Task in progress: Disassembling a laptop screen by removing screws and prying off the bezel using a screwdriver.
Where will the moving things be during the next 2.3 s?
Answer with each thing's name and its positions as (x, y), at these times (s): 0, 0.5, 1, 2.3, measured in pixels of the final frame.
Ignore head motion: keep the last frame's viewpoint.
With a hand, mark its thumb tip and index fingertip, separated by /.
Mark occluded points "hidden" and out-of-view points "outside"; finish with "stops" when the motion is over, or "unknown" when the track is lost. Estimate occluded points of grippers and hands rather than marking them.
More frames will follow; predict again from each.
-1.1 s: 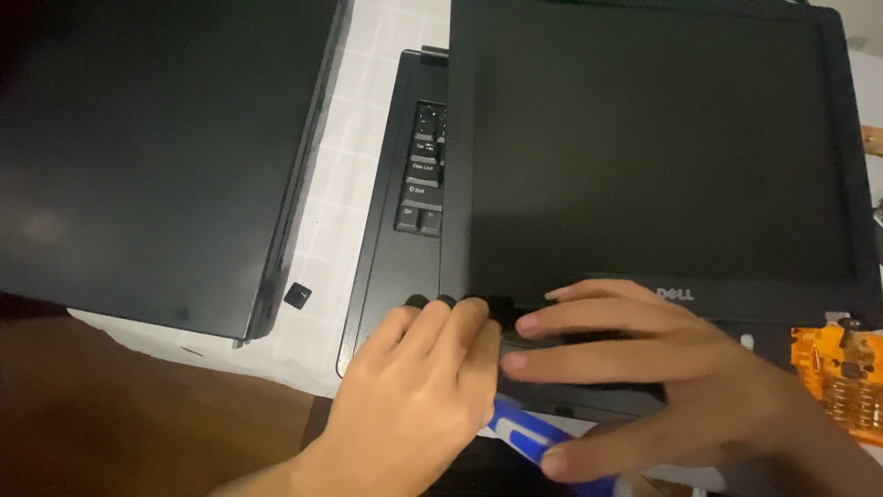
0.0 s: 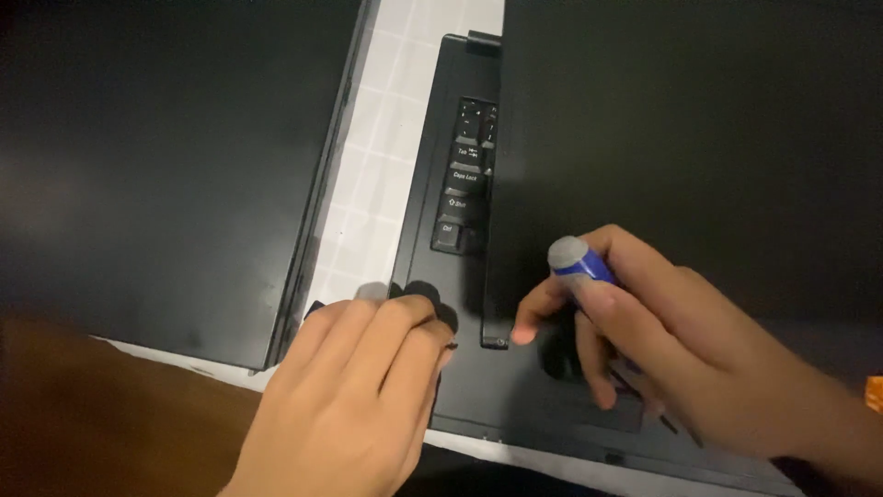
left hand: (438, 346)/(445, 331) (437, 345)/(456, 330) (472, 361)/(477, 362) (537, 413)/(525, 400)
right hand: (590, 280)/(547, 306) (573, 291)/(533, 319) (574, 286)/(529, 320) (575, 290)/(532, 327)

